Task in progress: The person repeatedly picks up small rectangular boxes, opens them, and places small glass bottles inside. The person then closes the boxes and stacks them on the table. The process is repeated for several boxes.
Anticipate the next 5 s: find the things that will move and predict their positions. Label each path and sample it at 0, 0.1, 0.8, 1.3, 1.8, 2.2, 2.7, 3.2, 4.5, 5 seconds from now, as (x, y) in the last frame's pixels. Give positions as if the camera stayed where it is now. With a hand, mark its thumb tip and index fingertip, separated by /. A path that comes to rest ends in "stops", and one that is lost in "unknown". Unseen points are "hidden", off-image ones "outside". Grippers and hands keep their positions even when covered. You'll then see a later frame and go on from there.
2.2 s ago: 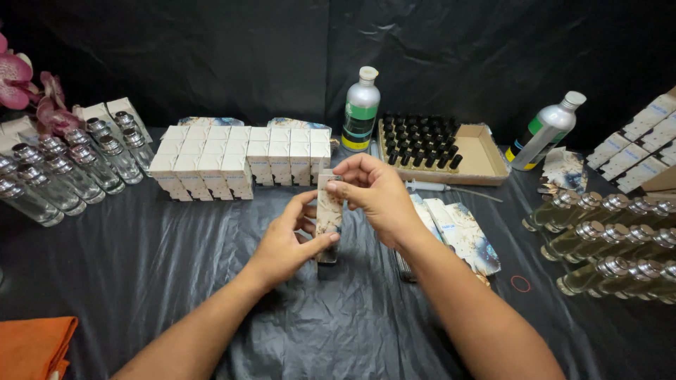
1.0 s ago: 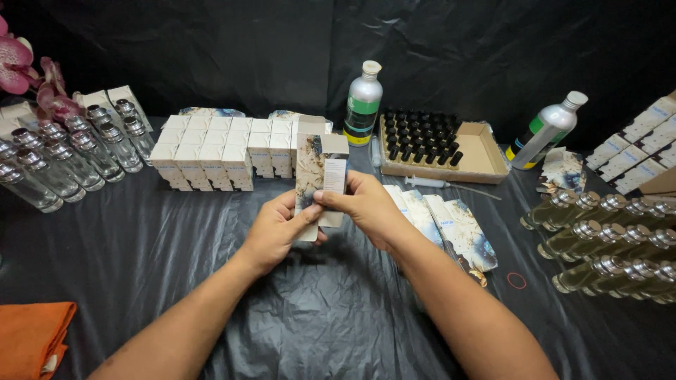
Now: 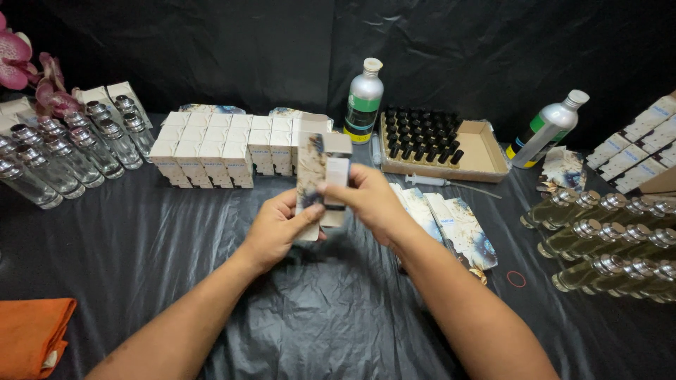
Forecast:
small patterned perfume box: (322, 179) (331, 185) (326, 178) (328, 165) (310, 190) (316, 196) (320, 207) (323, 213) (335, 228) (334, 228)
left hand: (325, 206)/(324, 203) (330, 214)/(329, 210) (326, 209)/(326, 204) (312, 199)/(299, 174) (290, 183)/(291, 176) (284, 181)/(289, 155) (322, 220)/(315, 174) (321, 219)/(319, 178) (333, 235)/(334, 192) (333, 235)/(333, 191)
right hand: (312, 187)/(317, 180) (324, 170)/(328, 165) (315, 188)/(320, 181) (351, 146)/(350, 147) (306, 219)/(298, 168) (310, 214)/(313, 170) (316, 207)/(326, 179) (330, 165)/(343, 135) (329, 175)/(328, 167) (328, 176)/(328, 167)

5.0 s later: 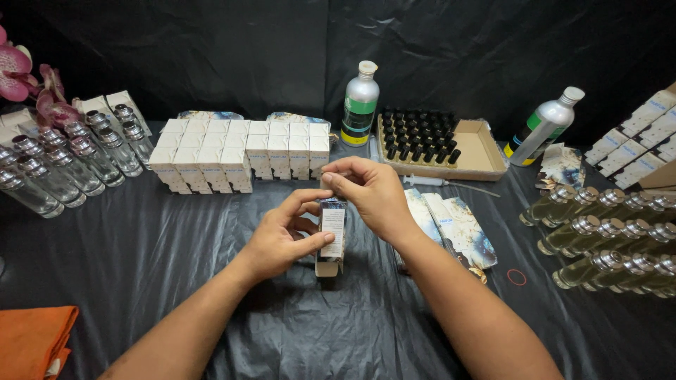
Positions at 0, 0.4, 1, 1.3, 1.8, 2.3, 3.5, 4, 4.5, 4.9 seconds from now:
small patterned perfume box: (331, 230) (328, 225) (319, 213) (317, 205) (319, 206) (322, 208) (319, 210) (324, 218) (321, 214) (310, 200)
left hand: (330, 238)/(329, 193) (326, 232)/(324, 189) (319, 230)/(310, 172) (318, 224)/(300, 163) (319, 212)/(313, 178) (320, 214)/(313, 181) (317, 217)/(307, 166) (324, 225)/(321, 184) (321, 220)/(305, 179) (309, 204)/(296, 163)
right hand: (323, 178)/(323, 170) (338, 166)/(324, 154) (315, 195)/(312, 156) (323, 177)/(319, 145) (341, 160)/(342, 133) (368, 160)/(364, 147) (318, 193)/(318, 173) (330, 167)/(319, 159) (326, 175)/(317, 171) (308, 221)/(319, 157)

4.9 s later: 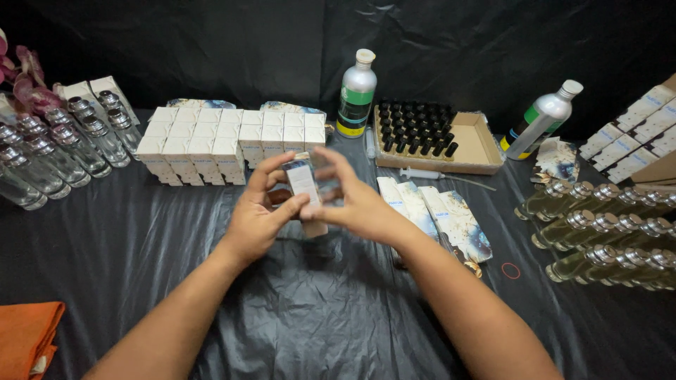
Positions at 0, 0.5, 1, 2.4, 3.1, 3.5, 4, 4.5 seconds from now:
small patterned perfume box: (305, 193) (310, 182) (320, 199) (322, 207) (327, 219) (329, 220) (326, 215) (314, 207)
left hand: (305, 197)/(292, 155) (288, 183)/(271, 168) (317, 213)/(306, 168) (318, 215)/(306, 166) (328, 225)/(327, 187) (329, 228)/(328, 190) (326, 224)/(324, 186) (314, 216)/(311, 166)
right hand: (303, 215)/(315, 149) (321, 196)/(327, 137) (314, 193)/(336, 130) (327, 173)/(317, 176) (327, 170)/(323, 155) (325, 172)/(325, 161) (336, 164)/(327, 154) (313, 199)/(321, 147)

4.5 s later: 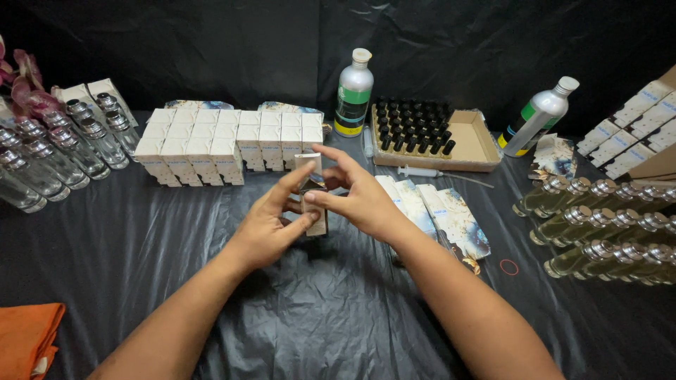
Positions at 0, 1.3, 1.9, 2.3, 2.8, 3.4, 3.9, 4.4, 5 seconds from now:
small patterned perfume box: (313, 206) (315, 198) (319, 198) (316, 195) (304, 205) (294, 190) (298, 192) stops
small glass bottle with black cap: hidden hidden (451, 119) (453, 75) (306, 159) hidden hidden hidden hidden
left hand: (313, 215)/(309, 165) (316, 210)/(304, 173) (318, 210)/(309, 175) (314, 204)/(306, 171) (303, 207)/(297, 173) (297, 195)/(287, 165) (298, 196)/(289, 153) (298, 196)/(291, 163) (298, 197)/(279, 161)
right hand: (312, 197)/(319, 146) (419, 117)/(430, 96) (448, 117)/(447, 107) (463, 65)/(463, 53) (314, 144)/(313, 124) (291, 165)/(292, 132) (296, 173)/(298, 163) (307, 157)/(306, 130) (305, 165)/(299, 157)

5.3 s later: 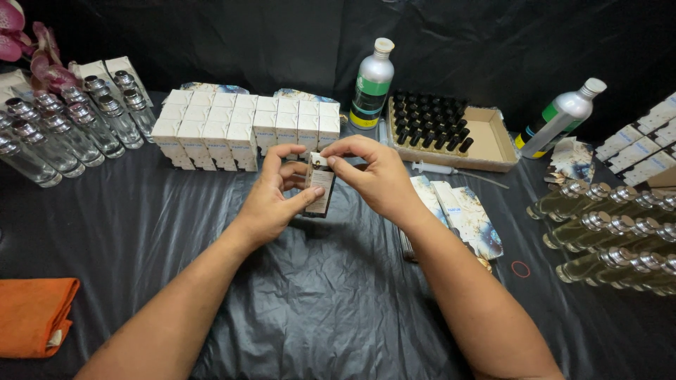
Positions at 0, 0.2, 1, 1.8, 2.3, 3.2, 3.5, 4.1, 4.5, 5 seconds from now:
small patterned perfume box: (318, 187) (319, 187) (301, 166) (291, 178) (269, 153) (264, 147) stops
left hand: (320, 192)/(302, 151) (320, 193)/(303, 151) (303, 167)/(288, 135) (279, 186)/(272, 166) (267, 156)/(260, 144) (285, 185)/(277, 172) stops
right hand: (330, 158)/(325, 152) (330, 159)/(325, 152) (295, 201)/(320, 150) (323, 189)/(303, 164) (325, 192)/(320, 170) (324, 194)/(318, 177) stops

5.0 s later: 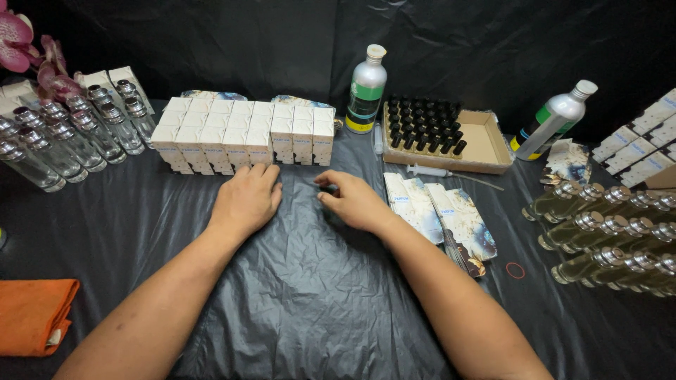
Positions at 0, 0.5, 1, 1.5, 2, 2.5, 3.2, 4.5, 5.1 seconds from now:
small patterned perfume box: (423, 211) (423, 211) (419, 214) (420, 213) (413, 208) (420, 198) (328, 169) (322, 153) (324, 158)
left hand: (281, 185)/(274, 174) (288, 187)/(281, 178) (302, 197)/(297, 188) (327, 212)/(328, 202) (321, 215)/(326, 206) (321, 216)/(326, 207) (306, 184)/(311, 169) (325, 192)/(324, 189) (334, 198)/(333, 194)
right hand: (318, 195)/(314, 182) (412, 193)/(408, 172) (405, 199)/(408, 179) (406, 194)/(409, 179) (414, 186)/(417, 176) (423, 169)/(422, 166) (351, 154)/(352, 129) (314, 168)/(325, 137) (321, 162)/(325, 155)

